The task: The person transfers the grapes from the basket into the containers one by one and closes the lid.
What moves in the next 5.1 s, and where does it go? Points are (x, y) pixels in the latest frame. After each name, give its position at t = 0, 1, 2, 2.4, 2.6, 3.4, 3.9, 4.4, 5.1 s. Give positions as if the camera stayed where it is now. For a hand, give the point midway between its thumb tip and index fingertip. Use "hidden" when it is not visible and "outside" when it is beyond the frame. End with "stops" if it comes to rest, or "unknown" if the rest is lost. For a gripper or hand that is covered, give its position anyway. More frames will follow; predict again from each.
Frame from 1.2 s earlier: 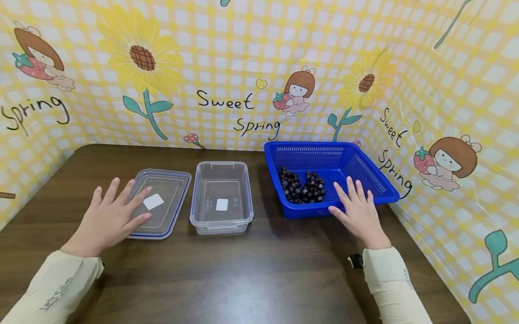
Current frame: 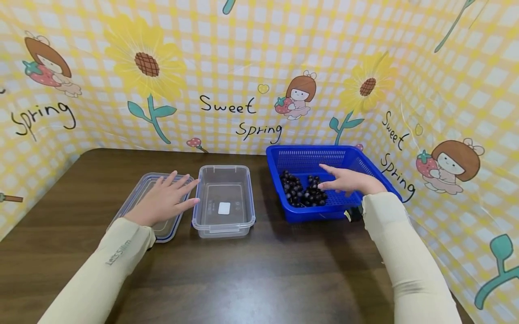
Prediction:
right hand: (309, 174) (307, 172) (301, 183) (298, 185) (296, 186) unknown

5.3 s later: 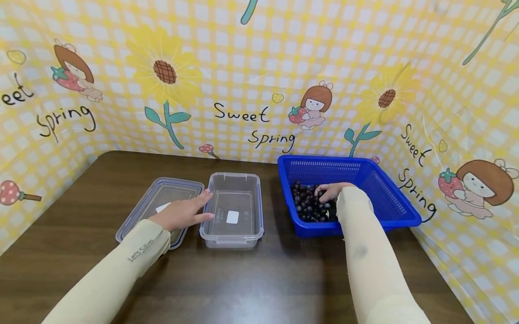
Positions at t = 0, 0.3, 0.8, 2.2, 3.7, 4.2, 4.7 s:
dark grape bunch: (319, 202) (326, 197) (326, 183) (275, 178) (225, 214) stops
right hand: (309, 199) (312, 188) (312, 173) (261, 164) (211, 200) (210, 199) (216, 194)

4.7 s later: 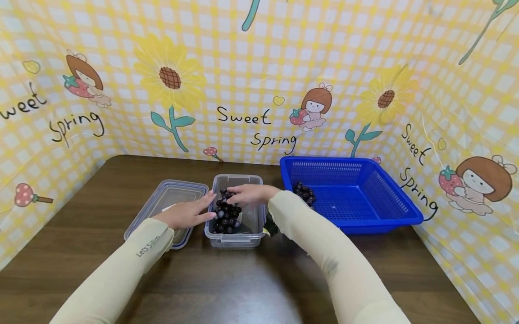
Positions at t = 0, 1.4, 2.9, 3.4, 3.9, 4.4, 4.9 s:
right hand: (220, 194) (306, 174) unknown

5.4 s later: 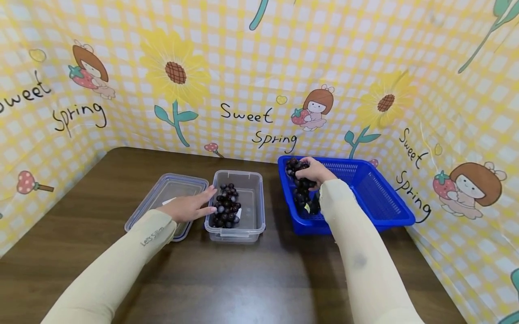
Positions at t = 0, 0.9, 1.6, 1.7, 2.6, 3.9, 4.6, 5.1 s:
dark grape bunch: (300, 182) (291, 172) (263, 175) (259, 177) (245, 197) (246, 204) (248, 210) (250, 204)
right hand: (289, 169) (280, 158) (256, 162) (254, 164) (237, 186) (232, 189) (238, 190) (220, 189)

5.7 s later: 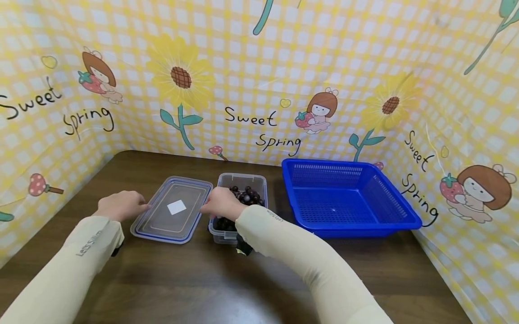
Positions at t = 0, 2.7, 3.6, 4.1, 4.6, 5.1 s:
clear plastic lid with blue seal: (175, 208) (178, 183) (214, 170) (231, 169) (240, 161) (243, 165)
left hand: (143, 206) (126, 197) unknown
right hand: (196, 210) (195, 191) (235, 169) (251, 167) (261, 152) (263, 147)

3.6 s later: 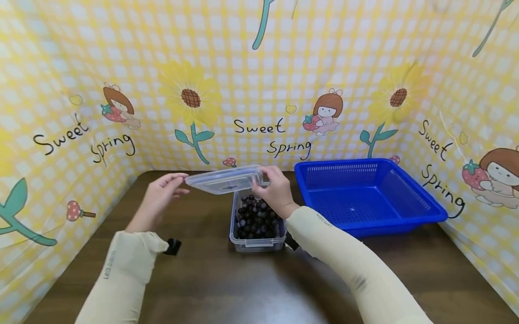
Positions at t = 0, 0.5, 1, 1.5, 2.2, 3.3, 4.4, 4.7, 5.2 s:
clear plastic lid with blue seal: (227, 180) (243, 177) (250, 169) (254, 172) (255, 190) (257, 202) (257, 208) stops
right hand: (246, 177) (262, 174) (270, 158) (272, 153) (270, 173) (270, 191) (268, 204) stops

